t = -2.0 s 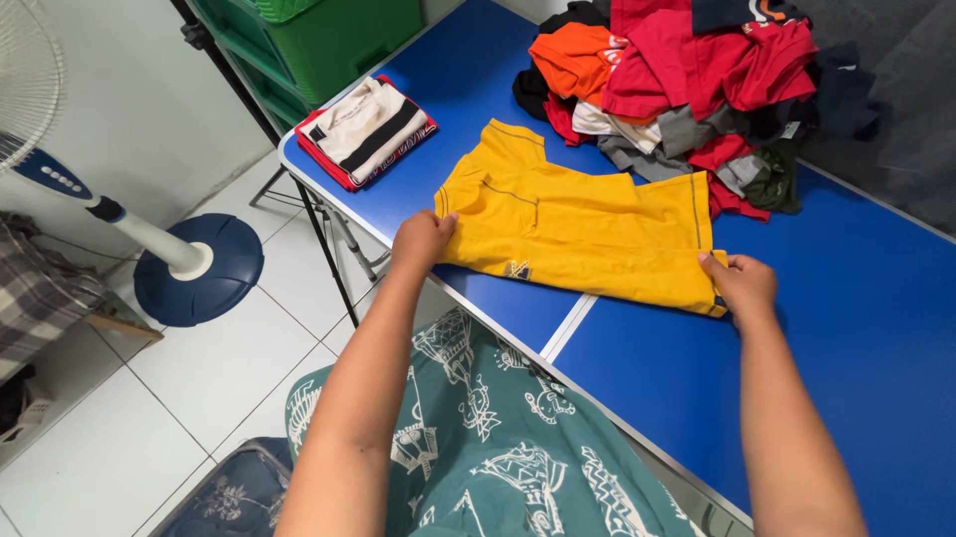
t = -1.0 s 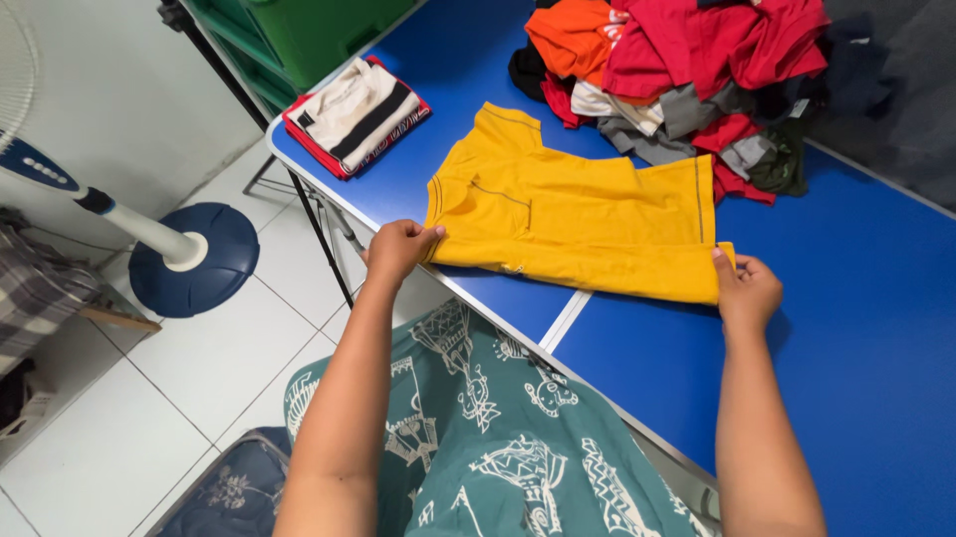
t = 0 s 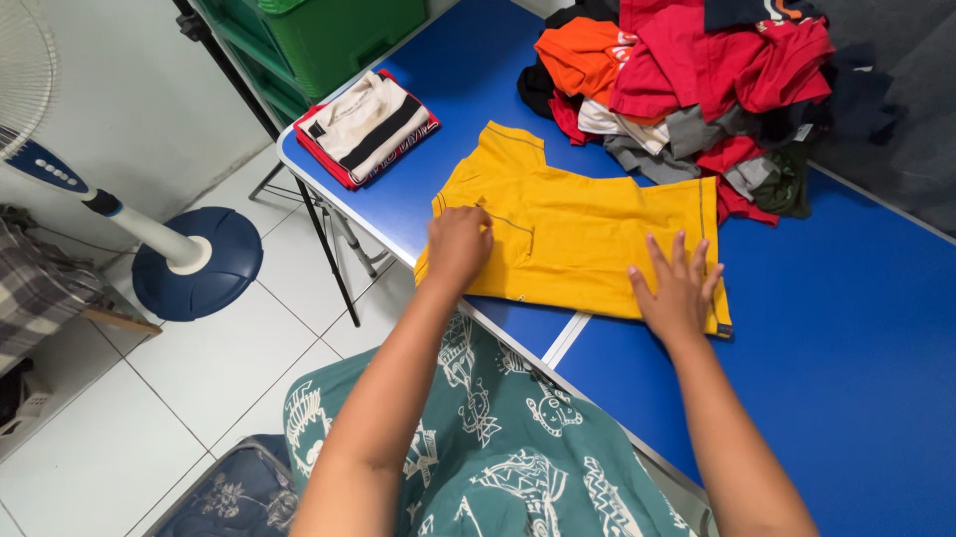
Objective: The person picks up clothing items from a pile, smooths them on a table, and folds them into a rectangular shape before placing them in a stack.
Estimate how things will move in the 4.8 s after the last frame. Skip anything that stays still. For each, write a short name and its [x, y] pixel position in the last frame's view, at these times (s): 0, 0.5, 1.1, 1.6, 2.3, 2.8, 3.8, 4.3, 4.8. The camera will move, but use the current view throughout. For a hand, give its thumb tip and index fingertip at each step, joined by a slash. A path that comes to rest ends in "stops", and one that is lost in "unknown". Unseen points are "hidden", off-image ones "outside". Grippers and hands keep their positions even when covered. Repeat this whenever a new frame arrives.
left hand: [486, 233]/[486, 226] [498, 223]/[508, 205] [500, 241]/[511, 226] [515, 271]/[503, 265] [510, 270]/[508, 244] [451, 243]/[447, 241] [450, 240]/[449, 236] [460, 237]/[450, 226] [490, 250]/[495, 227]
right hand: [632, 272]/[651, 237] [621, 274]/[642, 241] [622, 273]/[643, 241] [622, 275]/[642, 242] [623, 272]/[642, 247] [552, 271]/[538, 252] [531, 272]/[525, 260] stops

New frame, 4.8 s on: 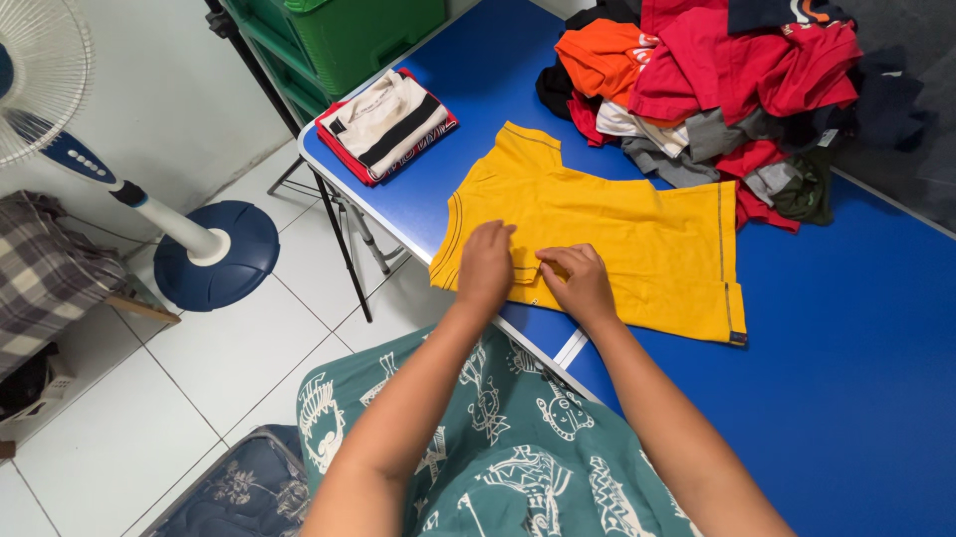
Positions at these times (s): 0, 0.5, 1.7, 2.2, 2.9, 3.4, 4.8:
yellow T-shirt: [590, 234] [590, 232] [581, 239] [585, 241] [581, 228] [586, 229] [584, 254]
left hand: [503, 248]/[510, 225] [528, 262]/[520, 233] [531, 264]/[528, 235] [530, 263]/[528, 234] [525, 252]/[523, 223] [521, 160]/[523, 132] [496, 218]/[513, 210]
right hand: [544, 267]/[540, 255] [544, 268]/[545, 249] [605, 247]/[625, 213] [648, 220]/[665, 188] [666, 200]/[677, 172] [673, 194]/[682, 170] [685, 241]/[688, 227]

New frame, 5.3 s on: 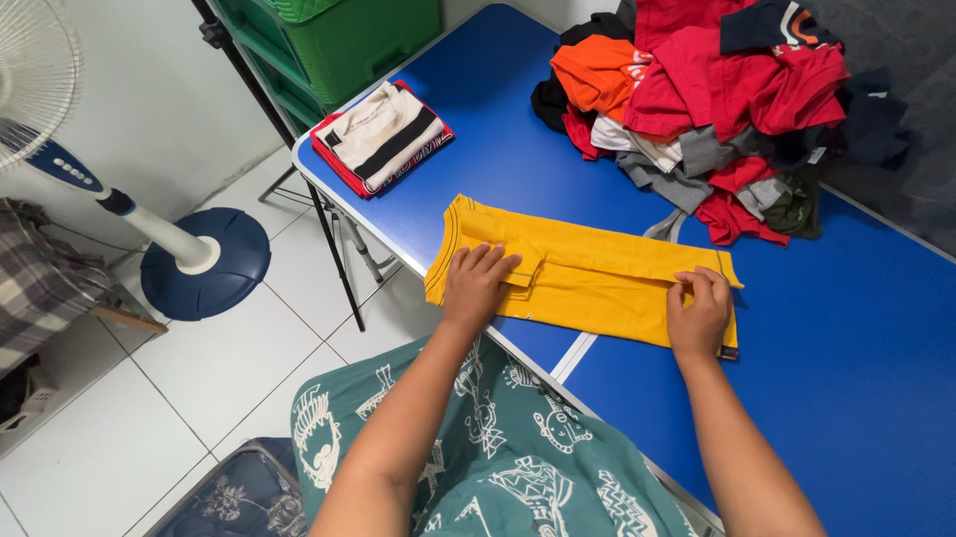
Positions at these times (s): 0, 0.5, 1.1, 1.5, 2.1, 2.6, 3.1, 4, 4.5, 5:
left hand: [507, 279]/[516, 255] [500, 272]/[500, 263] [509, 223]/[510, 220] [501, 227]/[487, 203] [472, 210]/[444, 209] [466, 206]/[448, 204] [470, 210]/[478, 203] [459, 219]/[461, 205] [525, 243]/[515, 215] [521, 245]/[507, 219]
right hand: [680, 284]/[682, 278] [688, 289]/[688, 281] [684, 290]/[685, 281] [688, 287]/[692, 280] [715, 274]/[739, 269] [714, 273]/[740, 264] [711, 260]/[709, 242] [712, 269]/[724, 246] [680, 276]/[690, 250] [699, 276]/[749, 269]

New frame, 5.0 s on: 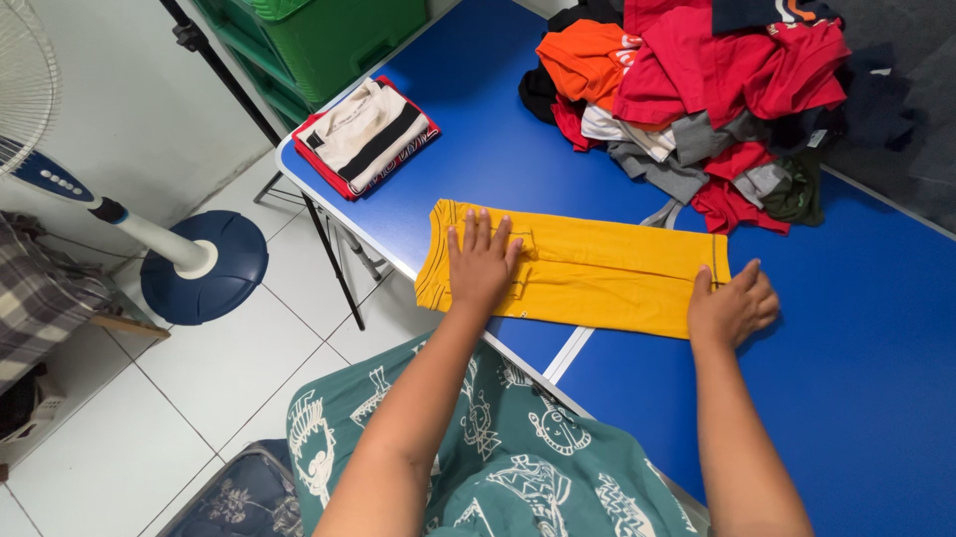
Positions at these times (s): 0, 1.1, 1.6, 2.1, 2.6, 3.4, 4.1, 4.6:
yellow T-shirt: [575, 272] [575, 271] [530, 265] [527, 265] [528, 264] [516, 261] [527, 248] [526, 250]
left hand: [518, 244]/[504, 218] [514, 250]/[503, 252] [513, 252]/[502, 251] [512, 254]/[502, 252] [511, 250]/[501, 250] [469, 243]/[424, 235] [533, 230]/[509, 213] [577, 281]/[563, 249]
right hand: [703, 271]/[755, 262] [701, 246]/[730, 211] [569, 243]/[567, 216] [571, 239]/[569, 219] [554, 266]/[559, 232] [540, 264]/[544, 229] [552, 235]/[559, 211] [602, 225]/[589, 206]

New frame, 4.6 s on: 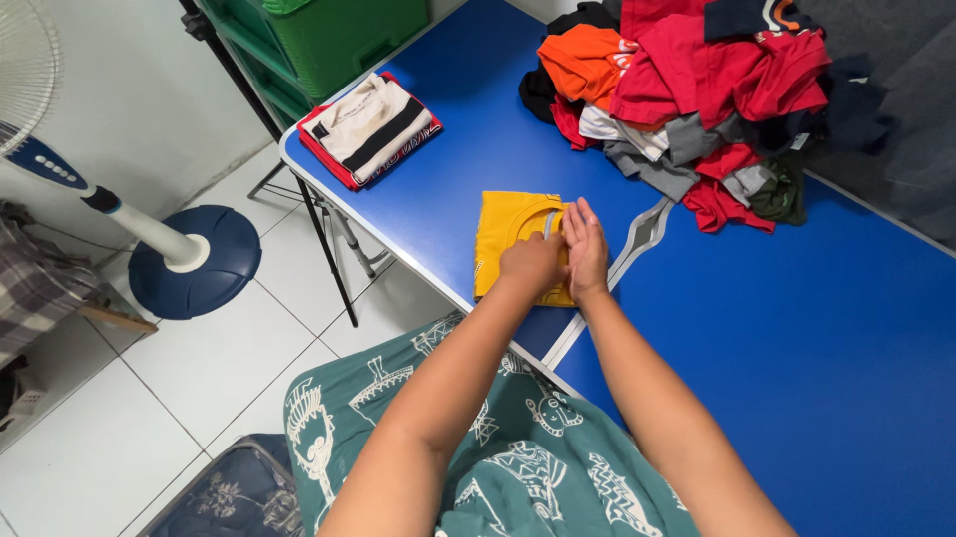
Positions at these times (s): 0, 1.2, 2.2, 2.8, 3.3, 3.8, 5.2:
yellow T-shirt: [520, 243] [515, 262] stops
left hand: [569, 273]/[556, 242] [464, 246]/[461, 246] [475, 239]/[467, 237] [469, 239]/[464, 239] [470, 241]/[462, 241] [467, 241]/[461, 243] [463, 241]/[454, 243]
right hand: [594, 218]/[581, 201] [537, 280]/[548, 229] [553, 255]/[561, 236] [559, 250]/[562, 249] [559, 250]/[566, 245] [566, 251]/[579, 241] [568, 264]/[592, 242]

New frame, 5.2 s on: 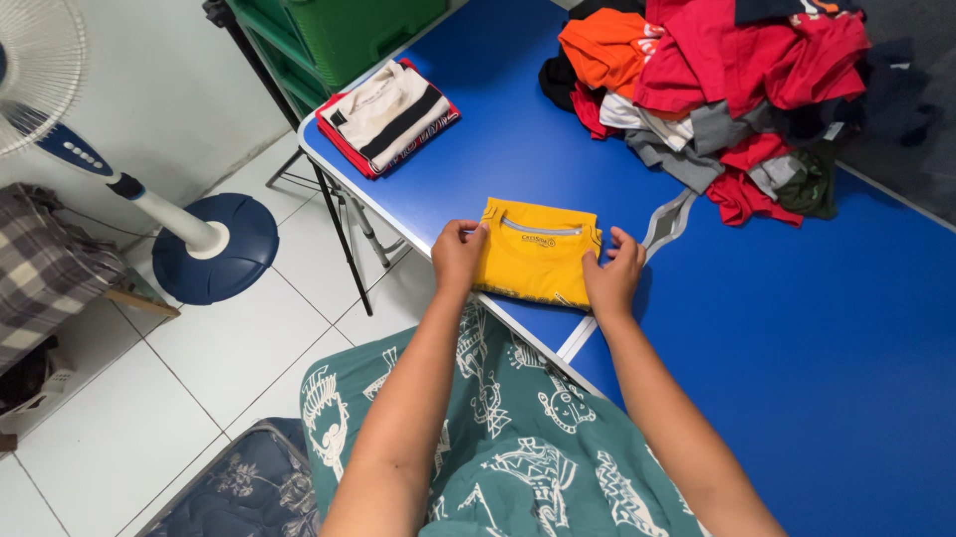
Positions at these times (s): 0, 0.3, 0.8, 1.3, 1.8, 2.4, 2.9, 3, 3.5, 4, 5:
yellow T-shirt: [536, 255] [542, 255] [515, 216] [387, 110] [362, 102] [368, 100] [382, 89] stops
left hand: [483, 227]/[474, 229] [497, 233]/[479, 227] [472, 205]/[459, 200] [335, 110]/[319, 85] [317, 113]/[306, 83] [323, 105]/[314, 86] [363, 98]/[346, 74] [389, 93]/[372, 63] [520, 92]/[506, 50] [609, 90]/[602, 38] [612, 90]/[601, 38]
right hand: [589, 252]/[615, 230] [578, 254]/[602, 247] [552, 206]/[561, 192] [433, 87]/[449, 39] [398, 67]/[411, 15] [399, 60]/[409, 11] [427, 76]/[423, 47] [435, 87]/[433, 54] [542, 94]/[564, 39] [621, 89]/[653, 30] [617, 91]/[643, 26]

